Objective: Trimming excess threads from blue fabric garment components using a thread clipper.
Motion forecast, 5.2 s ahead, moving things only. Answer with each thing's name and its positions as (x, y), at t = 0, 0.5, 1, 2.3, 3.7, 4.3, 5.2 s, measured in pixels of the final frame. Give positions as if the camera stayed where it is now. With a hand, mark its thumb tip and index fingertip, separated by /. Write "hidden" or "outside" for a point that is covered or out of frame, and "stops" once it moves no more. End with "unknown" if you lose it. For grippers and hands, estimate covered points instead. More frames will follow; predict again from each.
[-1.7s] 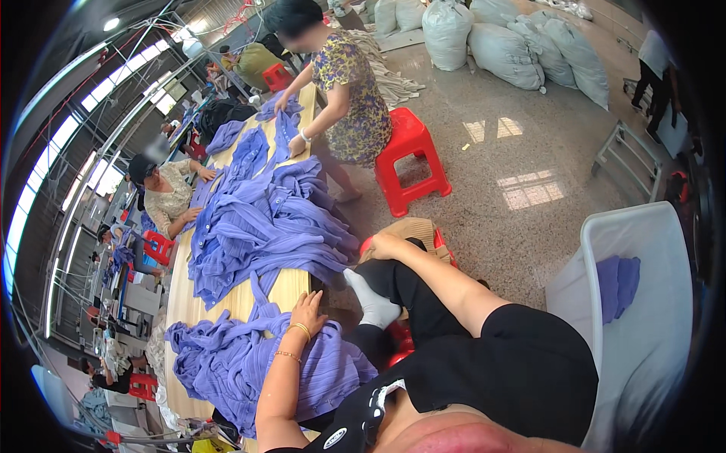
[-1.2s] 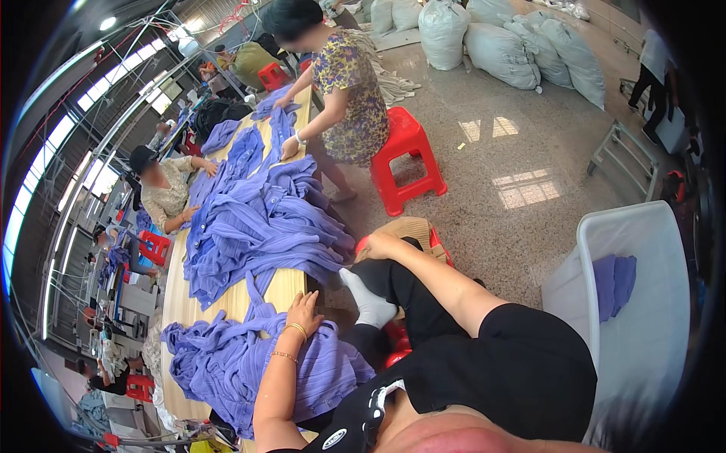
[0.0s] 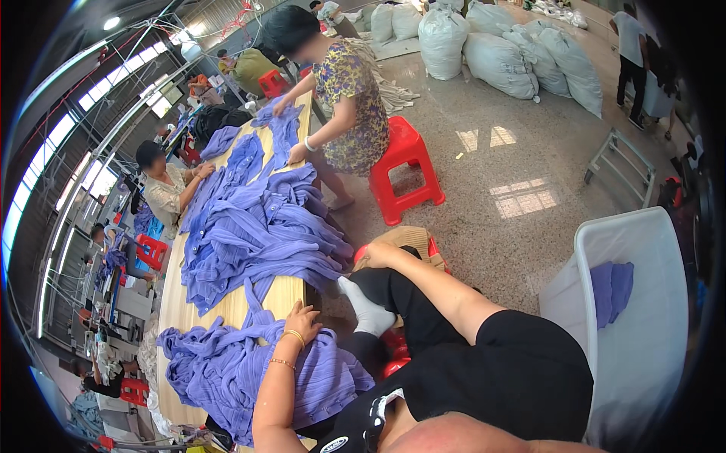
blue ribbed garment with metal hooks: (318, 378) (318, 378) (318, 378) (318, 378) (303, 389) (284, 392) (274, 395)
black thread clipper: hidden hidden hidden hidden hidden (284, 341) (293, 402)
left hand: (320, 327)/(318, 313) (321, 326)/(319, 312) (320, 327)/(318, 314) (253, 318)/(246, 298) (262, 414)/(260, 410) (298, 411)/(284, 408) (279, 413)/(279, 410)
right hand: (370, 262)/(371, 259) (370, 262)/(371, 258) (370, 264)/(372, 260) (375, 254)/(373, 250) (278, 327)/(282, 327) (293, 352)/(279, 341) (303, 406)/(285, 401)

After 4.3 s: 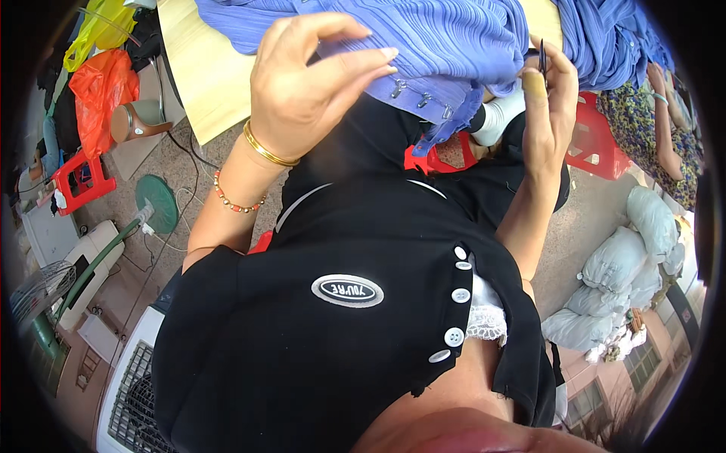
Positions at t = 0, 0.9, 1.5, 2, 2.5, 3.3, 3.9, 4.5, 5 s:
blue ribbed garment with metal hooks: (431, 43) (421, 24) (415, 20) (420, 21) (405, 43) (425, 47) (445, 37) (442, 34) (411, 37)
black thread clipper: (542, 59) (412, 69) (404, 65) (397, 63) (478, 41) (459, 61) (444, 78) (428, 74) (499, 88)
left hand: (377, 71)/(384, 46) (365, 37)/(374, 34) (365, 43)/(368, 42) (363, 38)/(366, 40) (327, 26)/(332, 12) (390, 69)/(410, 48) (396, 55)/(393, 47) (392, 48)/(400, 44) (336, 2)/outside
right hand: (521, 70)/(534, 41) (406, 90)/(410, 50) (405, 85)/(403, 50) (403, 82)/(400, 53) (443, 41)/(453, 32) (449, 1)/outside (435, 94)/(442, 54) (422, 86)/(418, 53) (464, 79)/(474, 48)

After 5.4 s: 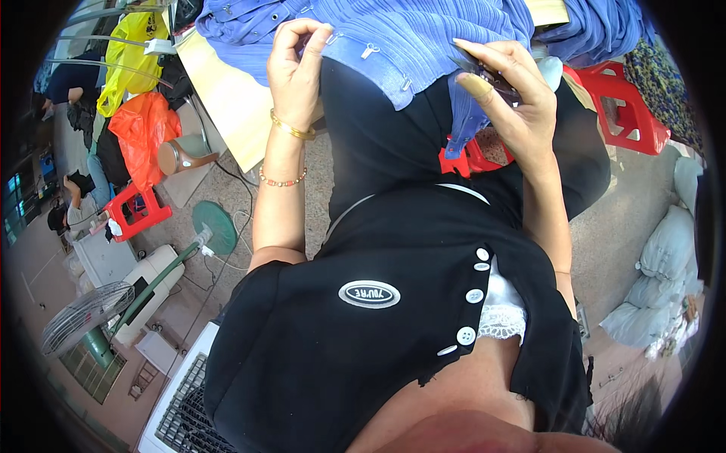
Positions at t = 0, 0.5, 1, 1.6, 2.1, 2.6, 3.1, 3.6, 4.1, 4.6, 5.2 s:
blue ribbed garment with metal hooks: (414, 28) (442, 27) (442, 28) (463, 32) (443, 38) (439, 49) (437, 46) (427, 36) (411, 23) (405, 59) (435, 56)
black thread clipper: (495, 82) (475, 74) (466, 70) (476, 87) (439, 107) (449, 131) (450, 124) (464, 95) (411, 69) (463, 62) (480, 103)
left hand: (327, 30)/(324, 32) (375, 45)/(389, 29) (396, 68)/(389, 40) (422, 59)/(420, 48) (367, 63)/(372, 60) (375, 77)/(370, 73) (353, 72)/(359, 73) (346, 68)/(356, 69) (356, 62)/(366, 60) (356, 58)/(354, 45) (390, 106)/(393, 94)
right hand: (459, 84)/(459, 47) (454, 84)/(449, 50) (442, 81)/(438, 47) (444, 102)/(441, 66) (423, 113)/(422, 88) (452, 117)/(434, 107) (453, 114)/(436, 104) (443, 121)/(438, 77) (419, 86)/(397, 50) (446, 75)/(441, 38) (459, 117)/(457, 81)

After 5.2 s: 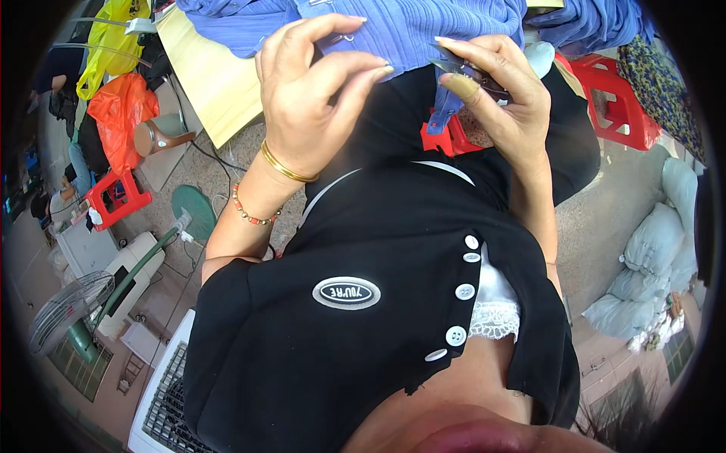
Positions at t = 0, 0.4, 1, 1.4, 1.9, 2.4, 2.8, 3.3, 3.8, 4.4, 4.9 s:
blue ribbed garment with metal hooks: (420, 20) (416, 22) (416, 22) (411, 26) outside outside (439, 5) outside outside outside outside
black thread clipper: (467, 70) (411, 71) (394, 68) (452, 64) (535, 56) (547, 61) (531, 65) (573, 67) (566, 79) (535, 88) (628, 130)
left hand: (369, 73)/(373, 59) (357, 59)/(356, 50) (365, 56)/(361, 47) (323, 67)/(362, 48) outside outside/(477, 1) (442, 15)/(435, 11) (393, 8)/(390, 7) outside outside (379, 36)/(370, 22)
right hand: (445, 85)/(443, 45) (414, 94)/(403, 56) (411, 82)/(395, 51) (437, 83)/(436, 44) (509, 69)/(530, 30) (498, 55)/(532, 5) (509, 56)/(516, 53) (546, 47)/(548, 51) (545, 72)/(549, 68) (533, 71)/(527, 70) (619, 111)/(608, 103)

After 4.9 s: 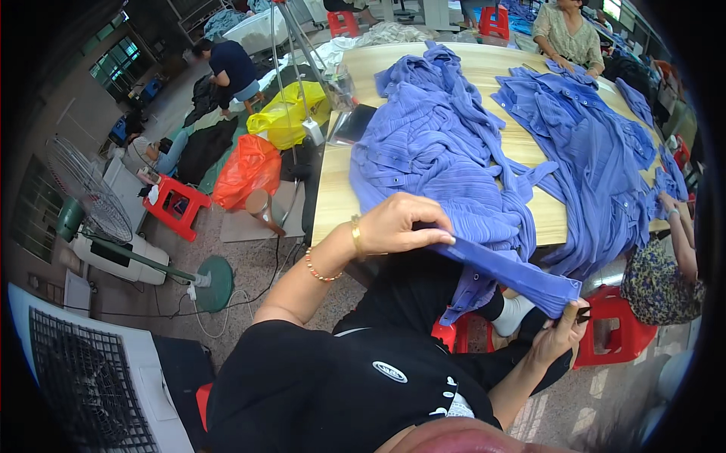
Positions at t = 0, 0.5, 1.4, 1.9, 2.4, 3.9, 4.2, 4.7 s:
blue ribbed garment with metal hooks: (476, 232) (465, 235) (468, 234) (469, 234) hidden (455, 253) stops
black thread clipper: (582, 315) (539, 281) (534, 289) (533, 291) (533, 294) stops
left hand: (446, 242)/(445, 234) (424, 241)/(425, 240) unknown
right hand: (576, 303)/(569, 301) (531, 277)/(526, 280) (530, 283)/(522, 287) (530, 284)/(523, 289) (530, 287)/(523, 290) (525, 293)/(519, 303) stops

